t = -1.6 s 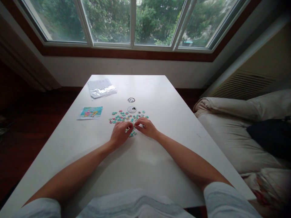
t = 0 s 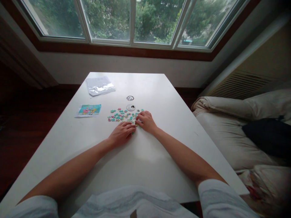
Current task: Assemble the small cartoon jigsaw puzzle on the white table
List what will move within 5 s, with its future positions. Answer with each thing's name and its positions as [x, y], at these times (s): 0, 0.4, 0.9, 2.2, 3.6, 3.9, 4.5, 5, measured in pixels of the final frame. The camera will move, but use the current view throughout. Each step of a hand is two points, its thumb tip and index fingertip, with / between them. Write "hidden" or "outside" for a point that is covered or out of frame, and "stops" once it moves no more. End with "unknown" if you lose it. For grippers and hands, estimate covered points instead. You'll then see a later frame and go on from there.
left hand: [130, 134]/[137, 132] [131, 133]/[137, 132] [131, 133]/[137, 132] [127, 126]/[129, 125] [127, 124]/[128, 124] [128, 127]/[130, 123] [129, 127]/[130, 124] [131, 128]/[131, 124]
right hand: [136, 122]/[136, 120] [135, 122]/[137, 120] [136, 123]/[137, 120] [138, 121]/[138, 121] [139, 120]/[137, 120] [139, 120]/[137, 121] [134, 126]/[134, 122] [132, 128]/[133, 124]

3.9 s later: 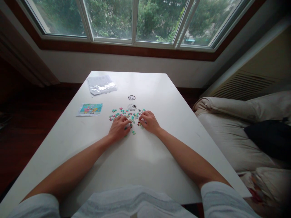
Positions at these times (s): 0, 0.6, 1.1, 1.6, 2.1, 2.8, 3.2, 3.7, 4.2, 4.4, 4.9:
left hand: [130, 127]/[132, 123] [131, 127]/[132, 123] [132, 128]/[133, 124] [133, 128]/[133, 126] [133, 129]/[134, 126] [132, 129]/[135, 130] [132, 130]/[135, 130] [133, 133]/[136, 133] [134, 135]/[137, 134] [135, 138]/[138, 134] [135, 139]/[135, 139]
right hand: [141, 120]/[139, 121] [136, 126]/[136, 122] [134, 128]/[135, 123] [135, 127]/[135, 124] [135, 126]/[135, 123] [138, 122]/[137, 123] [138, 122]/[137, 123] [139, 122]/[137, 123] [139, 122]/[138, 122] [139, 121]/[138, 122] [142, 117]/[142, 119]

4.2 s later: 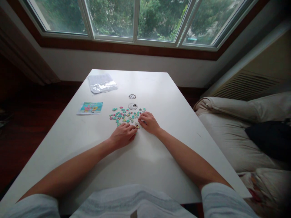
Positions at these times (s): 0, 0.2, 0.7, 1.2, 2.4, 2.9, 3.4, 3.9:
left hand: [135, 135]/[137, 133] [135, 137]/[138, 133] [135, 138]/[136, 139] [133, 134]/[131, 134] [125, 121]/[125, 121] [126, 123]/[127, 121] [125, 122]/[127, 120] [126, 123]/[129, 121]
right hand: [139, 121]/[138, 122] [139, 121]/[138, 121] [143, 117]/[142, 118] [147, 113]/[146, 115] stops

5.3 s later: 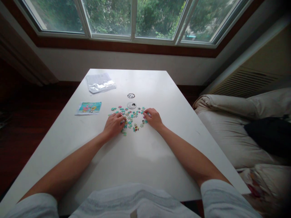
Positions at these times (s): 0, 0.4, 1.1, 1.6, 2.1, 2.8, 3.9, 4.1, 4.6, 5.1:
yellow puzzle piece: [126, 120] [127, 121] [124, 120] [124, 120] [125, 121] [125, 121] [131, 122] [132, 122] [133, 121] [137, 120]
left hand: [124, 122]/[127, 121] [126, 124]/[128, 120] [124, 122]/[125, 121] [122, 122]/[126, 121] [123, 123]/[127, 121] [124, 122]/[126, 122] [133, 122]/[131, 121] [133, 123]/[131, 121] [132, 125]/[131, 126] [137, 142]/[140, 137]
right hand: [144, 113]/[144, 115] [144, 113]/[144, 115] [144, 113]/[144, 115] [144, 114]/[144, 115] [144, 114]/[144, 116] [144, 114]/[144, 116] [133, 123]/[134, 123] [133, 122]/[133, 123] [133, 121]/[135, 122] [138, 119]/[138, 120]

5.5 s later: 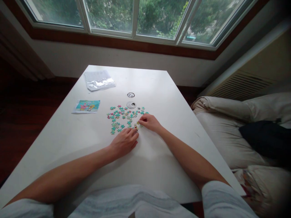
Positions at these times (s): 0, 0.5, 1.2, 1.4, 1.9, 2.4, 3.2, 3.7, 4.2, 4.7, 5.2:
yellow puzzle piece: [138, 123] [136, 124] [137, 125] [137, 125] [137, 125] [140, 129] [138, 126] [138, 126] [138, 126] [139, 125] [136, 123]
pale green puzzle piece: [143, 127] [143, 127] [143, 127] [143, 127] [143, 127] [143, 127] [143, 127] [144, 128] [147, 116] hidden hidden
left hand: [136, 142]/[138, 138] [135, 139]/[137, 137] [136, 140]/[138, 137] [136, 140]/[138, 137] [135, 140]/[138, 137] [138, 143]/[139, 140] [142, 163]/[145, 153] [135, 153]/[135, 145] [132, 144]/[133, 135] [135, 140]/[137, 133] [134, 137]/[136, 130]
right hand: [139, 121]/[141, 124] [137, 122]/[140, 126] [137, 124]/[139, 124] [137, 123]/[139, 124] [136, 123]/[139, 124] [140, 117]/[142, 120] [143, 113]/[143, 115] [144, 128]/[150, 127] [146, 119]/[148, 120] [144, 123]/[141, 121] [143, 121]/[140, 118]

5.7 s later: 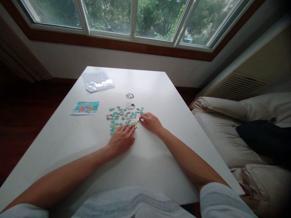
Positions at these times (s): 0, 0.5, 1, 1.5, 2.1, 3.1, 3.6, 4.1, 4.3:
black and white patterned puzzle piece: [140, 121] [140, 121] [140, 122] [139, 122] [138, 122] [138, 130] [135, 130] stops
left hand: [134, 138]/[136, 129] [133, 138]/[135, 128] [116, 114]/[117, 110] [110, 109]/[110, 106] [107, 109]/[108, 109] [129, 130]/[133, 131] stops
right hand: [141, 121]/[139, 120] [140, 122]/[141, 121] [141, 123]/[141, 123] [141, 123]/[142, 123] [140, 123]/[137, 122] [139, 129]/[137, 128] [137, 129]/[135, 128] [135, 131]/[135, 128] [135, 133]/[135, 130]

